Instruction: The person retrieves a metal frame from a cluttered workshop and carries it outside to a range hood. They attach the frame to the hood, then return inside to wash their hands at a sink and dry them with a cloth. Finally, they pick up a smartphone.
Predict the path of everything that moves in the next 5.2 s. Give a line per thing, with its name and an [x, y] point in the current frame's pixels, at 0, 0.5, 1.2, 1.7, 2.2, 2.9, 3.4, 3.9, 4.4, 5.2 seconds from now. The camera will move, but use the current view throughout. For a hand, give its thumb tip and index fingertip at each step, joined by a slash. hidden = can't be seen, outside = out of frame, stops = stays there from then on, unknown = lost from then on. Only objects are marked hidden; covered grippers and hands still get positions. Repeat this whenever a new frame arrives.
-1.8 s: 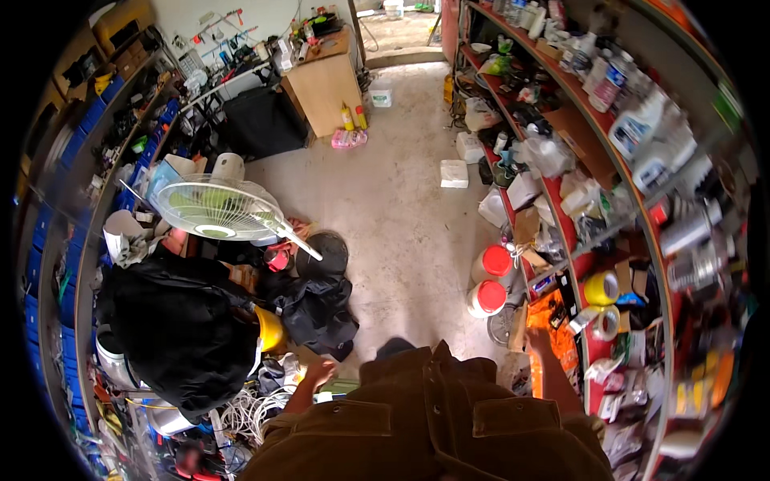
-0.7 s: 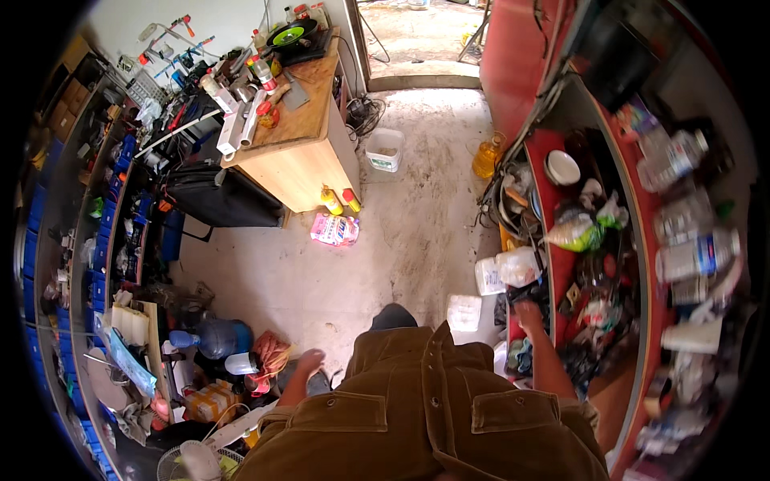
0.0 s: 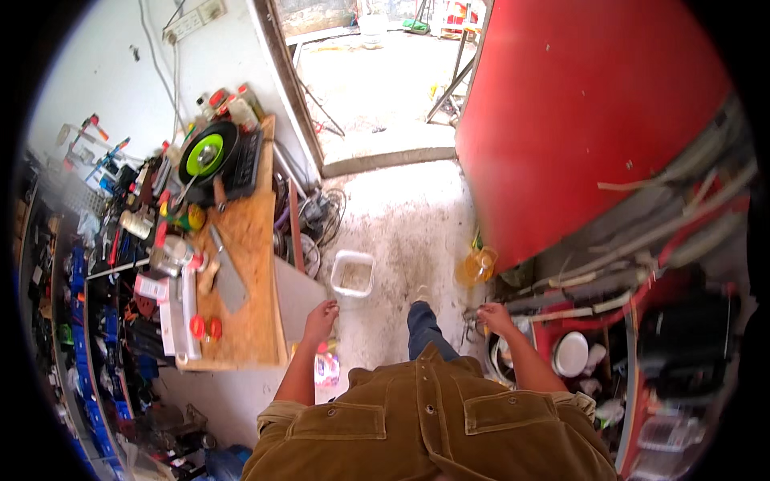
long dark metal channel: [451, 90] [451, 90] [448, 97] [457, 105] [427, 106] [349, 206] [336, 315] [353, 405] [335, 458] outside
left hand: [332, 312]/[332, 306] [311, 295]/[311, 299] [331, 152]/[331, 156] [390, 141]/[389, 151] [410, 149]/[409, 158] [476, 220]/[477, 228] [489, 234]/[489, 237] [465, 290]/[465, 291] [472, 331]/[472, 329] [479, 479]/[479, 474]
right hand: [474, 311]/[474, 308] [452, 156]/[453, 157] [452, 70]/[452, 68] [470, 76]/[468, 74] [449, 63]/[443, 63] [390, 106]/[375, 113] [350, 167]/[331, 184] [301, 292]/[289, 317] [289, 376]/[280, 394] outside

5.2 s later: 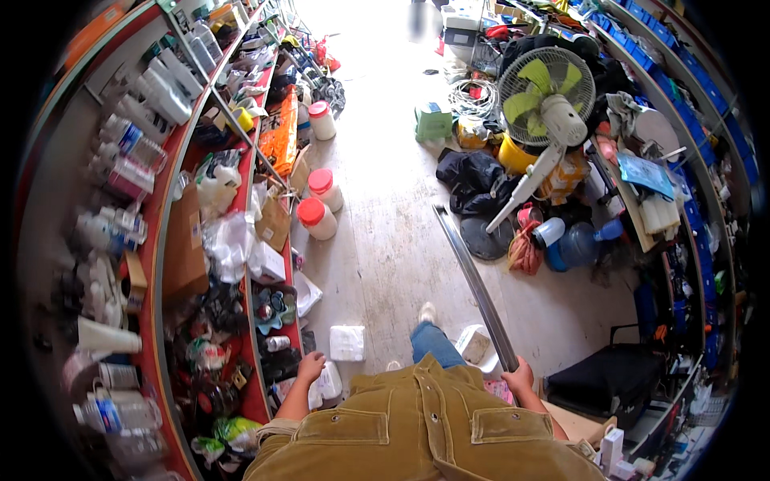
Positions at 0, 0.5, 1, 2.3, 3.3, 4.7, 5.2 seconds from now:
long dark metal channel: [478, 289] [432, 130] [415, 65] [406, 11] outside outside outside
left hand: [324, 356]/[324, 355] [309, 256]/[310, 259] [309, 122]/[305, 128] [349, 9]/[348, 12] outside outside outside/[362, 1]
right hand: [504, 374]/[512, 361] [472, 184]/[476, 175] [437, 93]/[443, 89] [414, 15]/[419, 15] outside outside outside

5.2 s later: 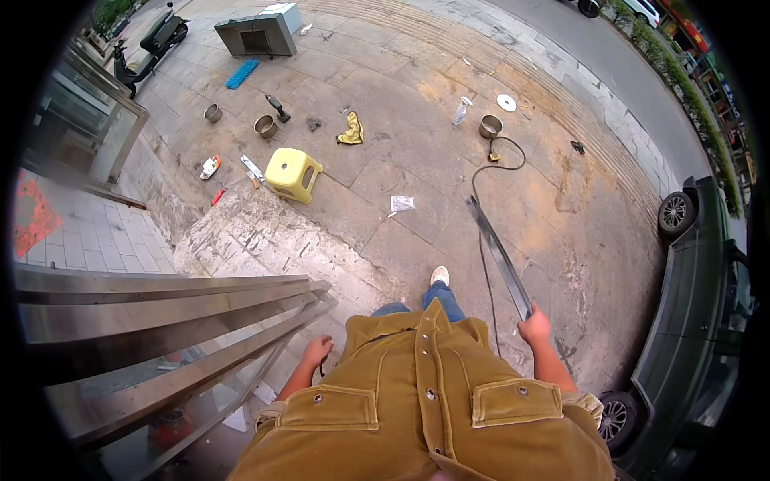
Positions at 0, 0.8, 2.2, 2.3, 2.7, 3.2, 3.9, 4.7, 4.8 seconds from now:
long dark metal channel: [503, 259] [418, 108] [277, 90] [277, 90] [277, 88] [248, 76] [200, 67] [159, 67] [156, 65]
short shiny metal plate: [251, 167] [251, 167] [251, 167] [254, 167] [252, 163] [218, 160] [166, 148] [140, 86] [143, 79]
left hand: [330, 342]/[330, 340] [314, 209]/[313, 214] [261, 172]/[259, 176] [263, 174]/[261, 180] [261, 172]/[261, 173] [226, 174]/[226, 180] [168, 153]/[167, 159] [137, 88]/[138, 89] [139, 80]/[141, 80]
right hand: [524, 324]/[532, 305] [454, 124]/[460, 116] [293, 71]/[296, 68] [291, 72]/[295, 68] [288, 67]/[293, 64] [261, 56]/[268, 53] [211, 56]/[216, 53] [166, 62]/[168, 57] [163, 61]/[165, 56]

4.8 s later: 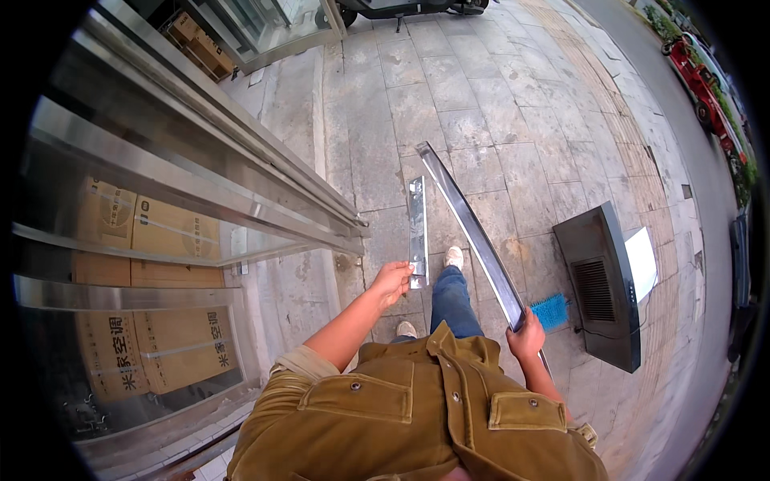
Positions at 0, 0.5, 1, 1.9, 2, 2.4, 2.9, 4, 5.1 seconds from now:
long dark metal channel: [481, 247] [449, 108] [361, 58] [212, 69] [198, 73] [147, 99] [121, 126] [85, 217] [107, 276]
short shiny metal plate: [417, 232] [413, 80] [348, 49] [203, 69] [189, 72] [137, 102] [111, 132] [75, 221] [99, 281]
left hand: [413, 265]/[415, 264] [428, 99]/[430, 102] [323, 93]/[322, 98] [214, 90]/[216, 95] [209, 100]/[210, 106] [181, 123]/[183, 128] [133, 141]/[133, 145] [81, 272]/[79, 283] [86, 264]/[83, 274]
right hand: [513, 328]/[528, 308] [484, 140]/[490, 119] [404, 61]/[406, 47] [242, 40]/[238, 37] [227, 43]/[223, 41] [175, 73]/[170, 72] [140, 93]/[137, 95] [94, 184]/[91, 190] [103, 265]/[103, 274]

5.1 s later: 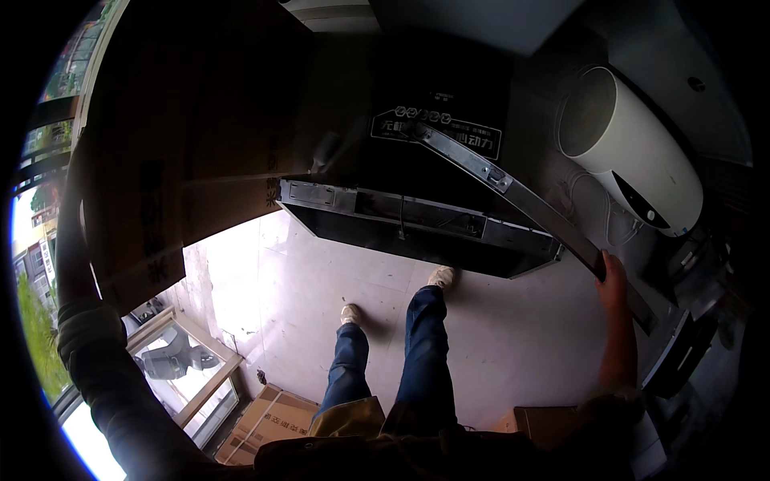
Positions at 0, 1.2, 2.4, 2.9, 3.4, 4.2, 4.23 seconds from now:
long dark metal channel: [539, 212] [410, 137] hidden hidden hidden hidden hidden
short shiny metal plate: [464, 158] [300, 125] hidden hidden hidden hidden hidden
grey range hood oil tray: [72, 248] [72, 248] [72, 248] [79, 226] [68, 269] [75, 238] [76, 238]
left hand: [98, 163]/[90, 141] [108, 153]/[98, 129] [184, 365]/[181, 357] [202, 378]/[206, 376] [134, 329]/[134, 325] [160, 324]/[164, 324] [159, 321]/[162, 320]
right hand: [598, 278]/[605, 251] [445, 280]/[453, 253] [88, 301]/[72, 291] [89, 243]/[73, 214] [76, 282]/[64, 264] [78, 242]/[72, 232] [79, 242]/[73, 232]

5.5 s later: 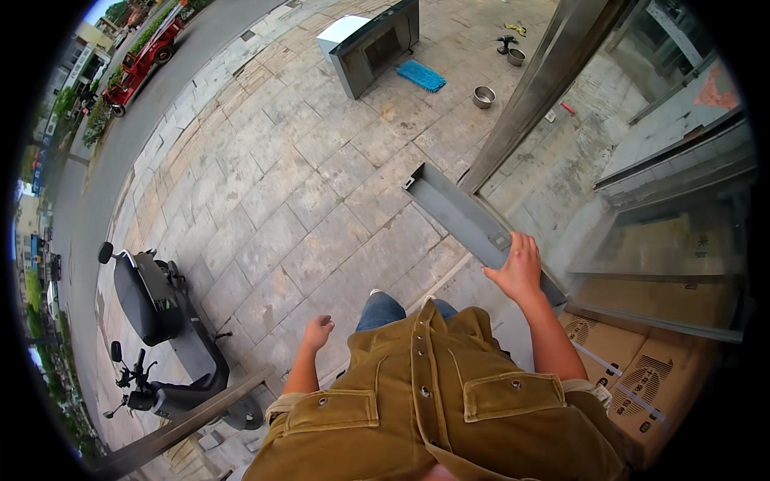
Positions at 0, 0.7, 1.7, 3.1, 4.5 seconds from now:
grey range hood oil tray: [487, 237] [394, 108] [391, 26] [403, 14] [393, 63]
left hand: [331, 324]/[328, 318] [282, 222]/[281, 221] [332, 58]/[335, 56] [351, 21]/[347, 23] [359, 35]/[351, 34]
right hand: [489, 268]/[512, 234] [397, 133]/[421, 116] [384, 35]/[407, 38] [411, 13]/[412, 18] [394, 58]/[394, 63]

